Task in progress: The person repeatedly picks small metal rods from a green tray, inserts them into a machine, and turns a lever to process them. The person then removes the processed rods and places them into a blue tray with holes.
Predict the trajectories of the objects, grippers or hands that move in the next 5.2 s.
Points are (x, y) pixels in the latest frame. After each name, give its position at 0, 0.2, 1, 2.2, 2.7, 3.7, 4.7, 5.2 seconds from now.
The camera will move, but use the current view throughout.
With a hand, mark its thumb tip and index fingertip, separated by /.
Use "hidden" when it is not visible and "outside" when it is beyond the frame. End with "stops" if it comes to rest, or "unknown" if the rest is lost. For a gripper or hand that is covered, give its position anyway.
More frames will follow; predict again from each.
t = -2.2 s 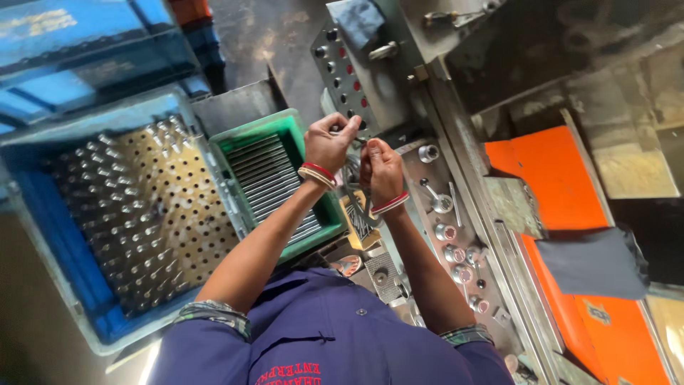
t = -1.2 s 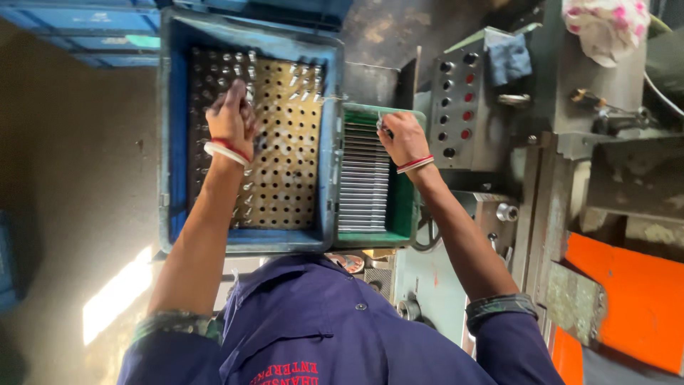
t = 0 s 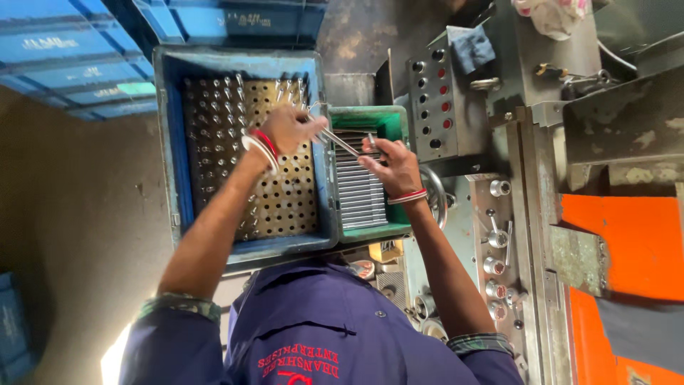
small steel rod: (340, 142) (363, 152) (451, 188) (474, 202) (368, 179) (355, 198) outside hidden
small metal clamp collar: (303, 118) (334, 148) (454, 188) (487, 202) (374, 162) (365, 170) outside hidden
chrome feed handwheel: hidden hidden hidden hidden (494, 358) (473, 367) (473, 355) (473, 355)
left hand: (326, 120)/(314, 135) (343, 123)/(340, 151) (477, 187)/(464, 175) (523, 198)/(498, 214) (379, 146)/(380, 152) (372, 160)/(374, 163) outside outside
right hand: (363, 161)/(368, 146) (382, 164)/(383, 170) (482, 230)/(476, 234) (503, 247)/(501, 271) (515, 340)/(507, 349) (458, 350)/(457, 354) outside outside

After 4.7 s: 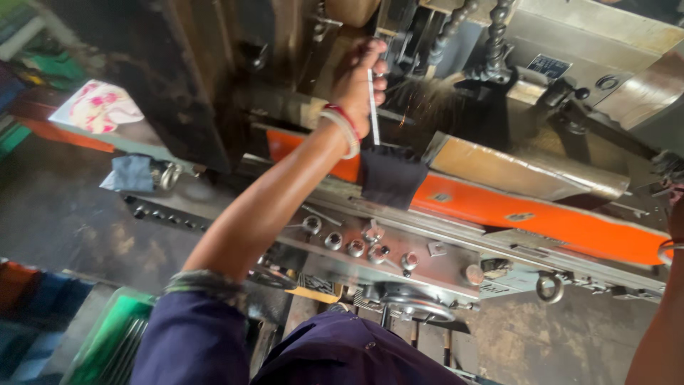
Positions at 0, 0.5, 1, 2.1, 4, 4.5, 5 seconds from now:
small steel rod: (373, 105) hidden hidden (440, 122) (428, 91) (436, 88) (431, 84)
small steel rod: hidden hidden hidden (449, 91) (423, 99) (420, 98) (464, 108)
small metal clamp collar: (374, 59) hidden hidden hidden (407, 74) (415, 83) hidden
small metal clamp collar: hidden hidden hidden (410, 84) (398, 97) (398, 102) (451, 92)
long machine lever with black grip: (631, 144) (636, 152) (633, 150) (639, 154) hidden (635, 158) (608, 125)
left hand: (379, 45)/(381, 50) (431, 90)/(434, 95) (441, 114)/(441, 118) (429, 67)/(435, 76) (412, 75)/(413, 79) (411, 77)/(409, 75) (468, 81)/(465, 70)
right hand: (652, 183)/(659, 183) (679, 172)/outside (683, 165)/outside outside unknown

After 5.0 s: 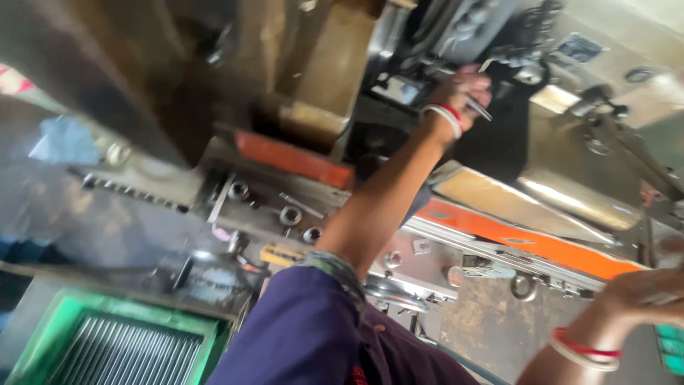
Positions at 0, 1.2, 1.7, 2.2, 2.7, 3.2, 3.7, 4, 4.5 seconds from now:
small steel rod: (474, 105) (119, 276) (107, 379) (100, 369) (34, 366) (75, 331) (101, 300) hidden hidden
small metal clamp collar: (462, 83) (127, 270) (119, 324) (99, 352) outside outside outside outside outside
left hand: (485, 75)/(484, 59) (120, 252)/(136, 264) (109, 313)/(108, 332) (105, 353)/(99, 367) outside outside outside outside outside
right hand: (623, 257)/(670, 263) (149, 258)/(157, 277) (121, 333)/(135, 319) outside/(80, 384) (62, 355)/(51, 352) (73, 320)/(66, 321) (107, 284)/(108, 281) (120, 285)/(118, 283) (114, 340)/(109, 333)

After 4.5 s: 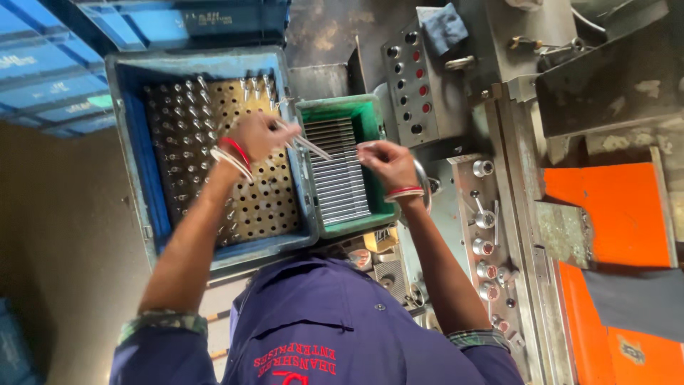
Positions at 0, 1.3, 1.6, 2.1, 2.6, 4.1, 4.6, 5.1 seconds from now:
small steel rod: (308, 144) (360, 196) (353, 201) (389, 188) (260, 162) (614, 279) hidden hidden
small metal clamp collar: (274, 126) (368, 194) (368, 208) (397, 190) (249, 132) hidden hidden hidden
left hand: (296, 129)/(290, 135) (391, 196)/(376, 207) (382, 200)/(375, 211) (420, 187)/(409, 197) (249, 112)/(254, 115) outside (660, 287)/(656, 282) outside
right hand: (364, 158)/(363, 150) (393, 237)/(392, 233) (385, 237)/(387, 233) (416, 236)/(408, 258) (414, 349)/(407, 355) outside outside outside

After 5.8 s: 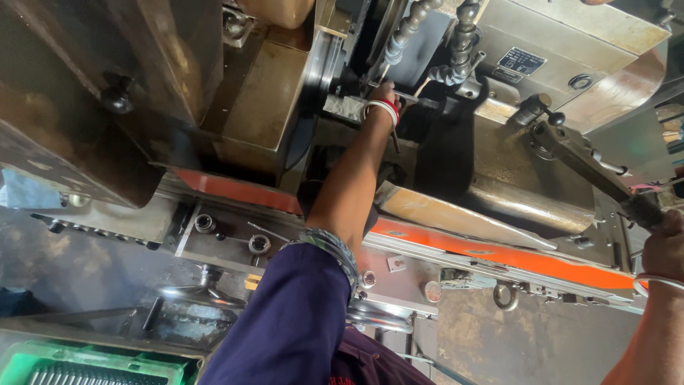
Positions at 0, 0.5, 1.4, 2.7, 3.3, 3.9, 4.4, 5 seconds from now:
small steel rod: (404, 95) (404, 95) (396, 92) (379, 97) (392, 117) (7, 263) (18, 365) outside
small steel rod: (393, 134) (397, 136) (394, 133) (399, 94) (402, 91) hidden hidden hidden
small metal clamp collar: (369, 86) (369, 86) (360, 79) (346, 97) (244, 148) outside (9, 370) outside
long machine lever with black grip: (601, 179) (604, 177) (606, 179) hidden (588, 164) hidden hidden hidden
left hand: (396, 66)/(399, 80) (399, 72)/(399, 91) (376, 64)/(377, 75) (374, 78)/(373, 75) (384, 78)/(397, 82) (165, 194)/(160, 181) (86, 289)/(106, 304) (81, 345)/(93, 363)
right hand: (673, 217)/(664, 226) (674, 217)/(664, 221) (652, 229)/(660, 232) unknown

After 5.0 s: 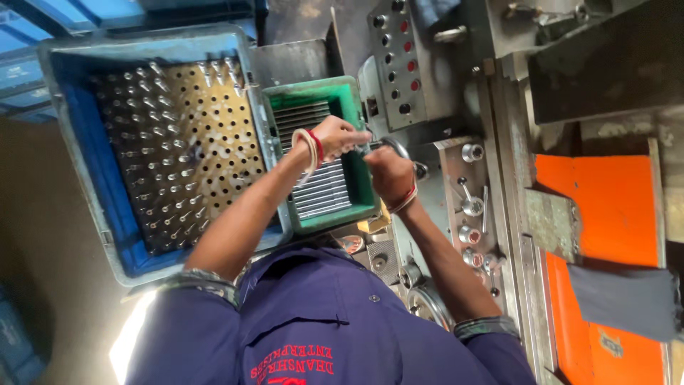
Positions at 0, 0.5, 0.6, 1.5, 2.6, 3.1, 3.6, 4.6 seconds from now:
small steel rod: (315, 166) (324, 195) (324, 200) hidden hidden hidden hidden hidden
small steel rod: hidden hidden hidden (228, 72) (331, 158) (333, 188) (296, 226) (259, 170)
small metal clamp collar: (358, 143) (231, 95) (228, 104) (224, 80) (331, 158) (347, 193) (341, 207) (262, 145)
left hand: (363, 129)/(351, 144) (251, 84)/(246, 99) (243, 97)/(235, 111) (246, 81)/(225, 88) (349, 154)/(346, 154) (365, 186)/(358, 199) (359, 198)/(348, 211) (271, 127)/(273, 128)
right hand: (372, 151)/(370, 153) (344, 194)/(345, 191) (343, 202)/(344, 199) (352, 166)/(353, 165) (343, 219)/(353, 217) (365, 230)/(364, 223) (358, 240)/(358, 236) (383, 337)/(372, 349)

